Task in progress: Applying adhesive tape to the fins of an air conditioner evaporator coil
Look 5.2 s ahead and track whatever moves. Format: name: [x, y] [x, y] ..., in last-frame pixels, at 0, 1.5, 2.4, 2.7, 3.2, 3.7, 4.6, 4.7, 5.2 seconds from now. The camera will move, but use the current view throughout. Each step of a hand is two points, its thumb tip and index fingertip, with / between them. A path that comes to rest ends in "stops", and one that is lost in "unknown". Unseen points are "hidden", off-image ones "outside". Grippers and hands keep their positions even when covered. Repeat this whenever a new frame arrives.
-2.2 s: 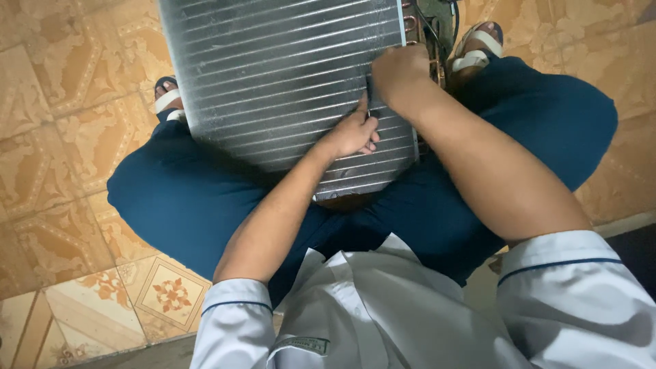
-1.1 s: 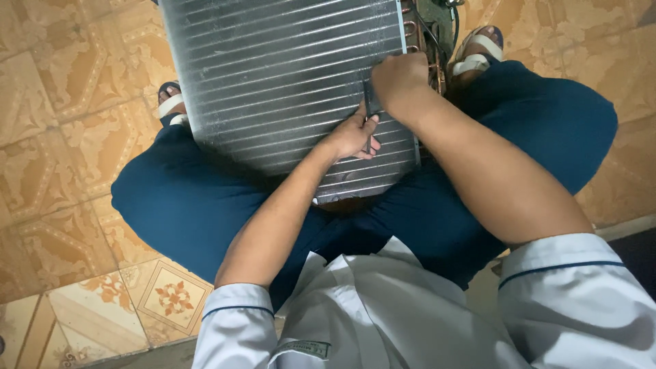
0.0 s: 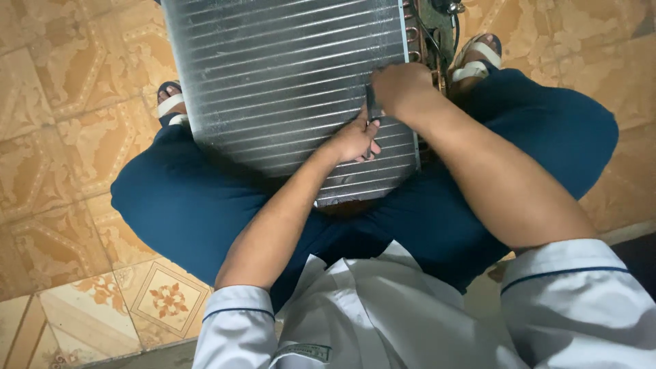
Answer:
left hand: [376, 123]/[370, 101] [367, 125]/[368, 109] [365, 122]/[366, 114] [368, 123]/[365, 113] [368, 123]/[370, 119] [369, 125]/[370, 125] [375, 122]/[363, 93] [374, 121]/[361, 95] [380, 121]/[364, 100]
right hand: [390, 105]/[389, 84] [397, 93]/[400, 91] [397, 84]/[400, 81] [402, 93]/[409, 86] [399, 87]/[400, 81] [396, 90]/[398, 77] [394, 88]/[399, 75] [394, 89]/[400, 75] [398, 96]/[397, 88]

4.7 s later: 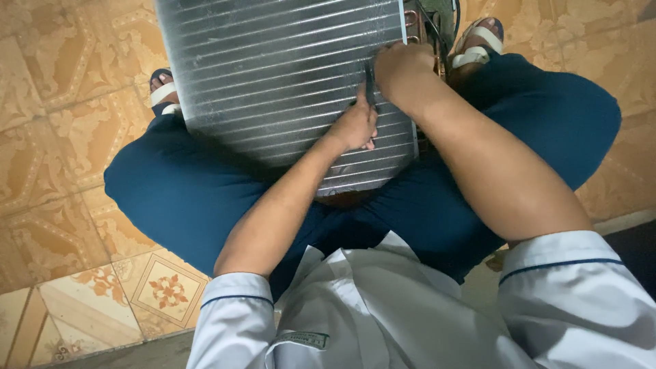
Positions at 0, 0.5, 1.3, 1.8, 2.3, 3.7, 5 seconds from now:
right hand: [394, 76]/[400, 62] [398, 84]/[397, 75] [400, 92]/[404, 74] [401, 97]/[402, 76] [402, 96]/[403, 80] [403, 97]/[399, 85] [392, 106]/[396, 90]

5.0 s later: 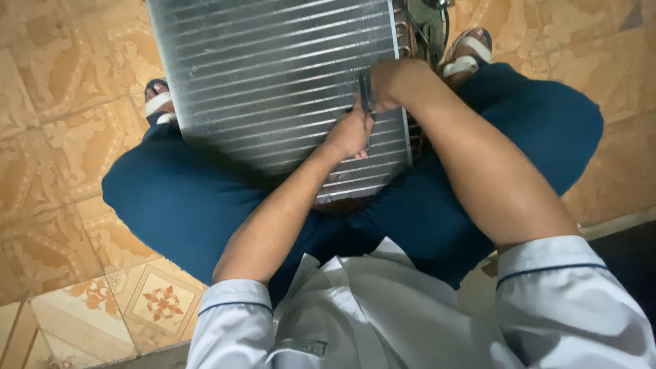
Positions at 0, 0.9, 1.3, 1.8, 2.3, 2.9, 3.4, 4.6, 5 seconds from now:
narrow gray metal scraper: [366, 101] [365, 103] [365, 102] [364, 102] [364, 100] [362, 103] [288, 41] [334, 109] [342, 108]
wide gray metal scraper: hidden [373, 76] [373, 76] hidden hidden [379, 58] [402, 37] [415, 91] [406, 80]
left hand: [368, 119]/[358, 94] [369, 119]/[354, 99] [368, 119]/[355, 97] [367, 118]/[360, 92] [368, 119]/[356, 95] [367, 124]/[354, 104] [301, 67]/[297, 36] [318, 136]/[330, 113] [327, 130]/[334, 102]
right hand: [385, 113]/[389, 98] [397, 92]/[394, 68] [403, 93]/[395, 79] [398, 93]/[393, 91] [401, 94]/[400, 76] [399, 72]/[405, 63] [404, 82]/[423, 35] [444, 98]/[428, 73] [428, 93]/[440, 81]

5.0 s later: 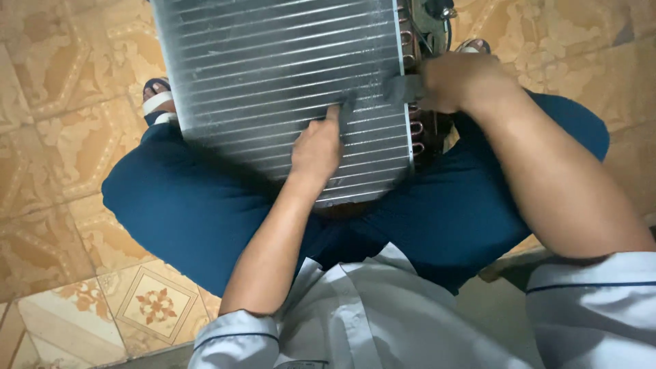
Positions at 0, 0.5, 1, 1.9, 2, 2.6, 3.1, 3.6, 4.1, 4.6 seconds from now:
wide gray metal scraper: [408, 89] [398, 95] [397, 93] [399, 92] [399, 88] [398, 76] [395, 80] [392, 84] [394, 95] [392, 97]
left hand: [329, 138]/[336, 110] [332, 130]/[331, 112] [343, 141]/[345, 112] [341, 142]/[343, 106] [336, 138]/[335, 100] [334, 134]/[333, 101] [339, 132]/[336, 102] [339, 137]/[335, 100] [336, 135]/[329, 107] [325, 137]/[327, 108]
right hand: [430, 103]/[442, 91] [410, 113]/[419, 89] [417, 108]/[414, 82] [431, 91]/[431, 92] [427, 88]/[428, 84] [429, 88]/[421, 73] [422, 90]/[427, 85] [412, 97]/[416, 85] [420, 105]/[429, 103] [396, 110]/[406, 99]

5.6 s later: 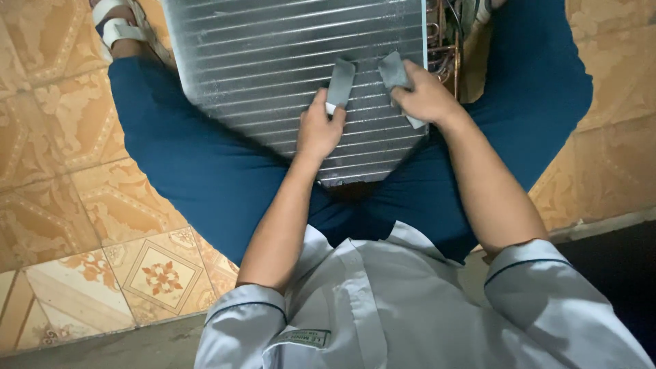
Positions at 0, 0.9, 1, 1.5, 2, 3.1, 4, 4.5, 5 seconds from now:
narrow gray metal scraper: [340, 86] [359, 96] [359, 97] stops
wide gray metal scraper: [401, 87] [402, 98] [402, 98] [400, 99] [397, 98] [396, 101] [392, 103] [399, 93] [398, 99]
left hand: [337, 109]/[337, 99] [356, 117]/[353, 105] [355, 117]/[353, 106] [356, 116]/[351, 109] [356, 117]/[357, 108] [357, 120]/[358, 103] stops
right hand: [399, 94]/[399, 69] [393, 91]/[387, 90] [393, 90]/[390, 90] [390, 92]/[391, 87] [384, 93]/[393, 95] [380, 98]/[388, 91] [377, 98]/[382, 91] [384, 83]/[384, 71] [387, 93]/[384, 86]

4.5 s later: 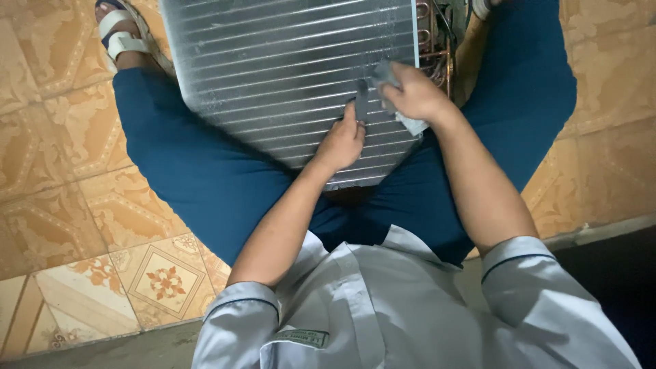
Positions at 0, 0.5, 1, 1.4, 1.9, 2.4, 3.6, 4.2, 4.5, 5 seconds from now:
narrow gray metal scraper: [361, 104] [362, 103] [361, 102] [361, 101] [364, 102] [346, 90] [361, 102] [364, 100] [367, 98] [346, 81]
wide gray metal scraper: [398, 96] [397, 103] [396, 103] [395, 103] [393, 104] [404, 93] [396, 104] [396, 102] [397, 103] [399, 81]
left hand: [359, 128]/[357, 102] [359, 125]/[359, 102] [358, 127]/[357, 102] [358, 123]/[358, 104] [360, 125]/[360, 107] [346, 114]/[346, 92] [358, 125]/[357, 105] [362, 125]/[360, 102] [363, 123]/[366, 99] [355, 117]/[341, 74]
right hand: [382, 87]/[383, 75] [385, 97]/[383, 89] [385, 98]/[384, 90] [384, 97]/[383, 89] [378, 99]/[381, 91] [393, 85]/[388, 70] [380, 100]/[387, 87] [379, 98]/[386, 82] [378, 97]/[385, 82] [393, 74]/[388, 55]

